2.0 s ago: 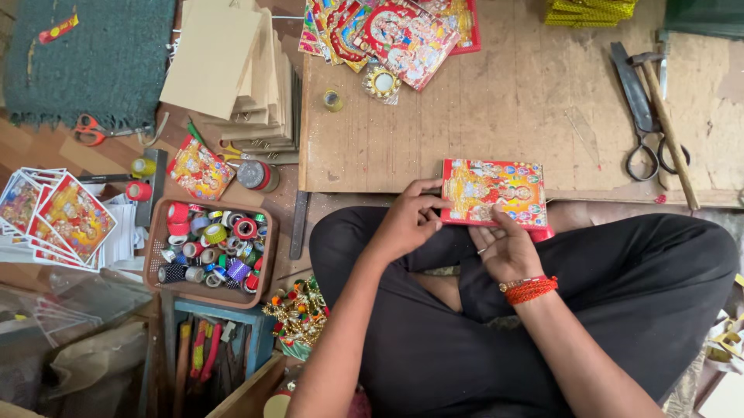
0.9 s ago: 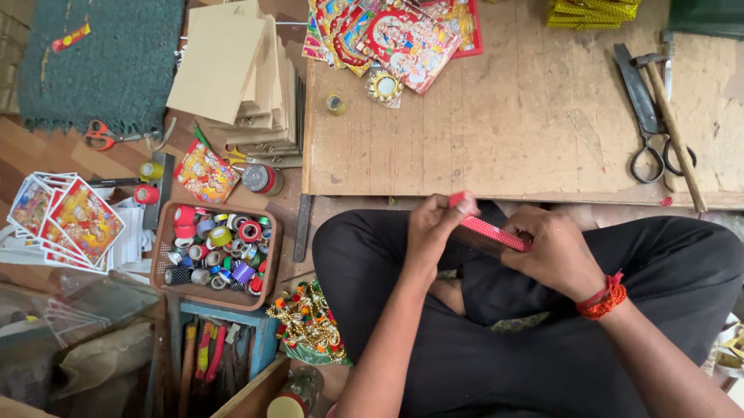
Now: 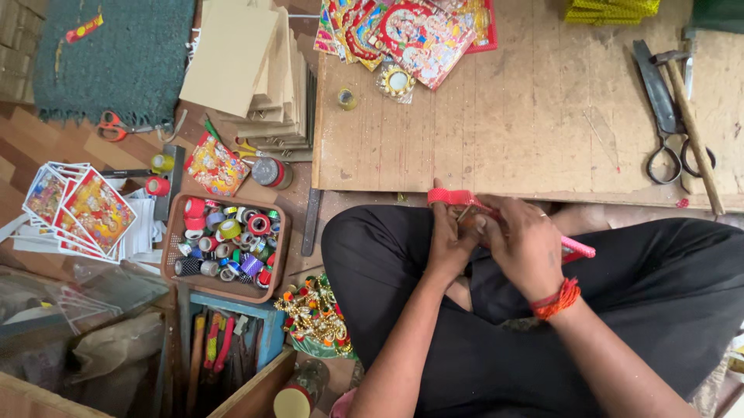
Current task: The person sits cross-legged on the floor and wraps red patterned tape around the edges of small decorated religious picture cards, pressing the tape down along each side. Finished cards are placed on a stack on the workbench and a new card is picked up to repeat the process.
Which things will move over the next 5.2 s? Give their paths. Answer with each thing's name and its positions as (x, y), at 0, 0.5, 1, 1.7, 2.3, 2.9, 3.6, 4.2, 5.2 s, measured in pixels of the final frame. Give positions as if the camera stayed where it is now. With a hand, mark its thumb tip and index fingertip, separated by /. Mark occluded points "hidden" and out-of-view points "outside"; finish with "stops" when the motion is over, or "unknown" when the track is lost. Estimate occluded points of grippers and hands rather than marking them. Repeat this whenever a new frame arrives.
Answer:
red-edged yellow deity picture card: (523, 232) (510, 238) (522, 241) (556, 277) (556, 277) (553, 224) (573, 233) (548, 225) (548, 221)
red patterned tape roll: (441, 197) (441, 198) (441, 196) (467, 223) (456, 225) (551, 187) (594, 171) (489, 151) (494, 151)
left hand: (481, 226)/(435, 181) (487, 228)/(438, 184) (484, 224)/(443, 177) (503, 256)/(468, 206) (497, 260)/(455, 207) (547, 217)/(558, 180) (579, 195)/(594, 167) (537, 174)/(491, 125) (541, 169)/(497, 119)
right hand: (484, 220)/(484, 197) (542, 245)/(537, 222) (597, 263)/(590, 253) (647, 313)/(679, 318) (650, 313)/outside (535, 241)/(549, 228) (552, 242)/(554, 228) (548, 240)/(557, 222) (556, 241)/(567, 219)

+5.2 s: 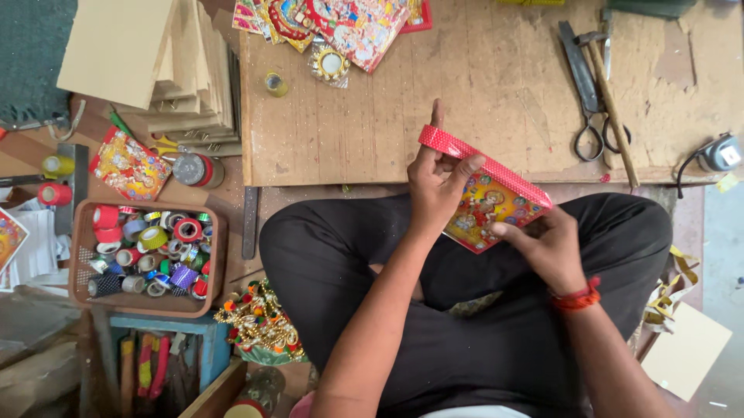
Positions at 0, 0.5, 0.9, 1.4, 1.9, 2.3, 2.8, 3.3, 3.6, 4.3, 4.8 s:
red patterned tape roll: (434, 137) (431, 138) (429, 141) (419, 149) (411, 156) (412, 155) (410, 166) (406, 179) (407, 179) (413, 178) (413, 178)
clear glass shard: (544, 130) (544, 130) (544, 130) (544, 130) (544, 130) (544, 130) (547, 139) (577, 176) (567, 208) stops
left hand: (481, 155)/(434, 104) (478, 156)/(432, 107) (464, 154)/(429, 107) (476, 169)/(417, 116) (467, 169)/(403, 123) (471, 167)/(406, 123) (471, 181)/(403, 135) (470, 188)/(398, 145) (470, 189)/(400, 144) (474, 191)/(408, 145) (474, 192)/(407, 145)
right hand: (499, 225)/(509, 202) (541, 213)/(526, 178) (467, 164)/(469, 147) (496, 184)/(504, 186) (494, 202)/(481, 178) (533, 216)/(528, 198) (545, 134)/(556, 99) (563, 182)/(582, 169) (531, 209)/(560, 200) (533, 211)/(563, 206) (532, 211)/(562, 207)

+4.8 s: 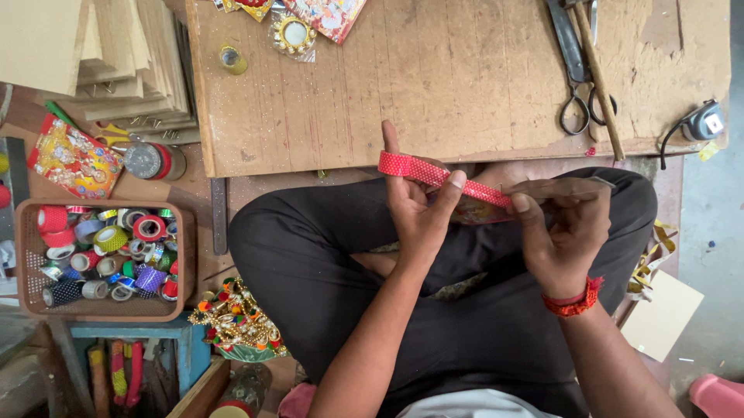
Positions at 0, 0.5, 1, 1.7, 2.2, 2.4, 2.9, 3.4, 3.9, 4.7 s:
red patterned tape roll: (394, 164) (395, 163) (394, 162) (396, 165) (397, 164) (404, 166) (403, 170) (402, 164) (411, 176) (405, 171)
clear glass shard: (560, 189) (541, 188) (512, 152) (477, 110) stops
left hand: (461, 177)/(386, 128) (462, 177)/(388, 127) (460, 173)/(390, 126) (459, 173)/(390, 130) (464, 170)/(395, 127) (467, 183)/(396, 134) (462, 192)/(392, 137) (463, 186)/(394, 131) (473, 202)/(404, 137) (467, 200)/(403, 133)
right hand: (522, 195)/(555, 190) (507, 189)/(541, 191) (540, 152)/(565, 120) (500, 211)/(502, 191) (489, 210)/(493, 191) (481, 199)/(490, 181) (465, 202)/(456, 172) (490, 194)/(509, 181) (501, 220)/(520, 199) (495, 211)/(510, 198)

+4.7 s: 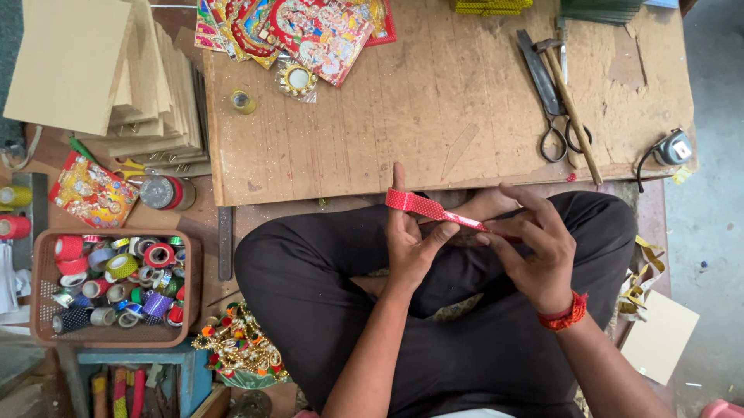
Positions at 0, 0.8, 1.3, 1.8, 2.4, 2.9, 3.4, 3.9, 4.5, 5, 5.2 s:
red-edged yellow deity picture card: (468, 229) (474, 222) (437, 208) (436, 210) (442, 215) (442, 214) (445, 217) (447, 213) (429, 221) (434, 220) (427, 222)
red patterned tape roll: (399, 200) (423, 186) (369, 146) (360, 152) (364, 158) (362, 160) (362, 162) (357, 181) (362, 190) stops
left hand: (456, 225)/(396, 166) (484, 231)/(428, 150) (389, 145)/(368, 121) (396, 163)/(363, 127) (399, 165)/(362, 133) (397, 161)/(357, 129) (411, 177)/(359, 138) (397, 179)/(354, 157) (405, 197)/(360, 168) (403, 200)/(353, 172) (405, 204)/(355, 174)
right hand: (482, 235)/(494, 223) (487, 238)/(497, 223) (471, 233)/(477, 212) (471, 229)/(473, 211) (495, 214)/(484, 201) (435, 198)/(426, 170) (429, 186)/(438, 192) (417, 221)/(408, 180) (451, 227)/(443, 192) (399, 197)/(392, 185) (426, 210)/(421, 196)

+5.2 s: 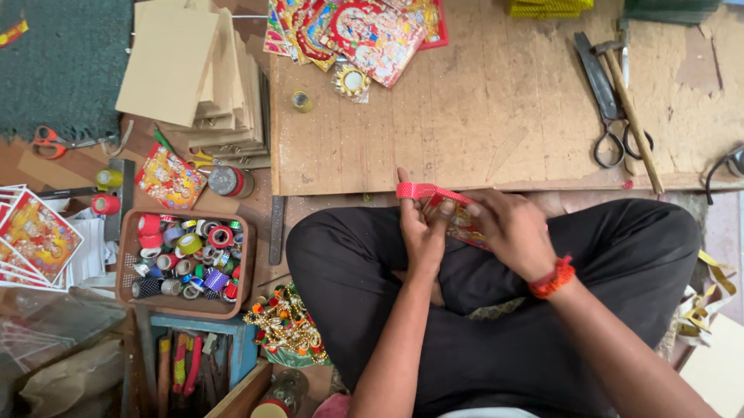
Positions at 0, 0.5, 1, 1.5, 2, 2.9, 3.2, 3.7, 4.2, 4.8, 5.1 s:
red-edged yellow deity picture card: (471, 222) (488, 223) (502, 214) (506, 215) (509, 217) (507, 221) (500, 226) (507, 229) (498, 243) (502, 240) (496, 237)
red patterned tape roll: (408, 190) (435, 176) (462, 143) (459, 145) (459, 152) (454, 157) (446, 164) (448, 167) (424, 202) (430, 193) (431, 191)
clear glass shard: (510, 143) (510, 143) (510, 143) (510, 143) (510, 143) (510, 143) (510, 143) (510, 143) (508, 146) (489, 183) (488, 176)
left hand: (451, 203)/(402, 172) (483, 204)/(432, 151) (483, 153)/(466, 115) (494, 161)/(468, 117) (494, 167)/(467, 121) (495, 178)/(461, 126) (482, 175)/(452, 135) (485, 177)/(455, 138) (475, 217)/(434, 173) (493, 221)/(427, 160) (490, 216)/(432, 161)
right hand: (472, 209)/(467, 195) (531, 247)/(537, 237) (524, 228)/(525, 207) (527, 227)/(528, 209) (563, 205)/(556, 194) (506, 184)/(513, 190) (506, 197)/(508, 175) (564, 247)/(551, 213) (485, 164)/(508, 123) (500, 195)/(496, 162) (478, 204)/(483, 185)

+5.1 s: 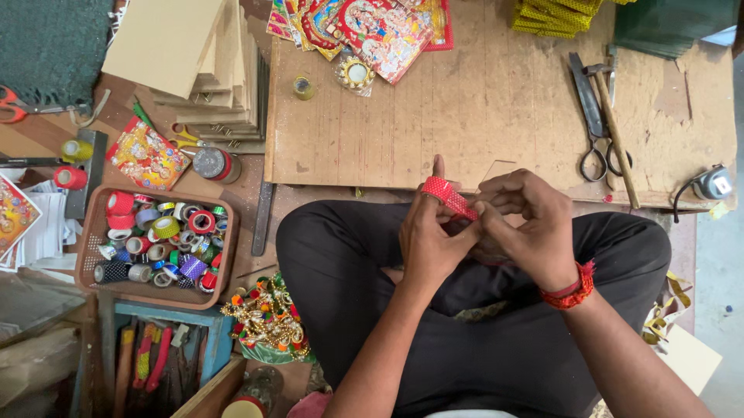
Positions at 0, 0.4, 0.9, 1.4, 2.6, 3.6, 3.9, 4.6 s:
red-edged yellow deity picture card: (498, 238) (499, 239) (501, 236) (500, 236) (497, 239) (481, 235) (444, 173) outside
red patterned tape roll: (436, 188) (436, 189) (436, 188) (435, 194) (429, 188) (408, 202) (365, 154) (326, 135)
clear glass shard: (498, 176) (514, 170) (500, 180) hidden hidden hidden hidden hidden
left hand: (492, 217)/(439, 159) (495, 219)/(436, 158) (488, 216)/(433, 154) (488, 212)/(437, 163) (474, 214)/(430, 165) (445, 211)/(415, 171) (380, 151)/(376, 127) (352, 150)/(325, 142)
right hand: (483, 204)/(489, 186) (489, 197)/(498, 182) (490, 195)/(496, 185) (522, 166)/(524, 136) (533, 257)/(534, 236) (511, 248)/(554, 206) (475, 211)/(472, 204) outside

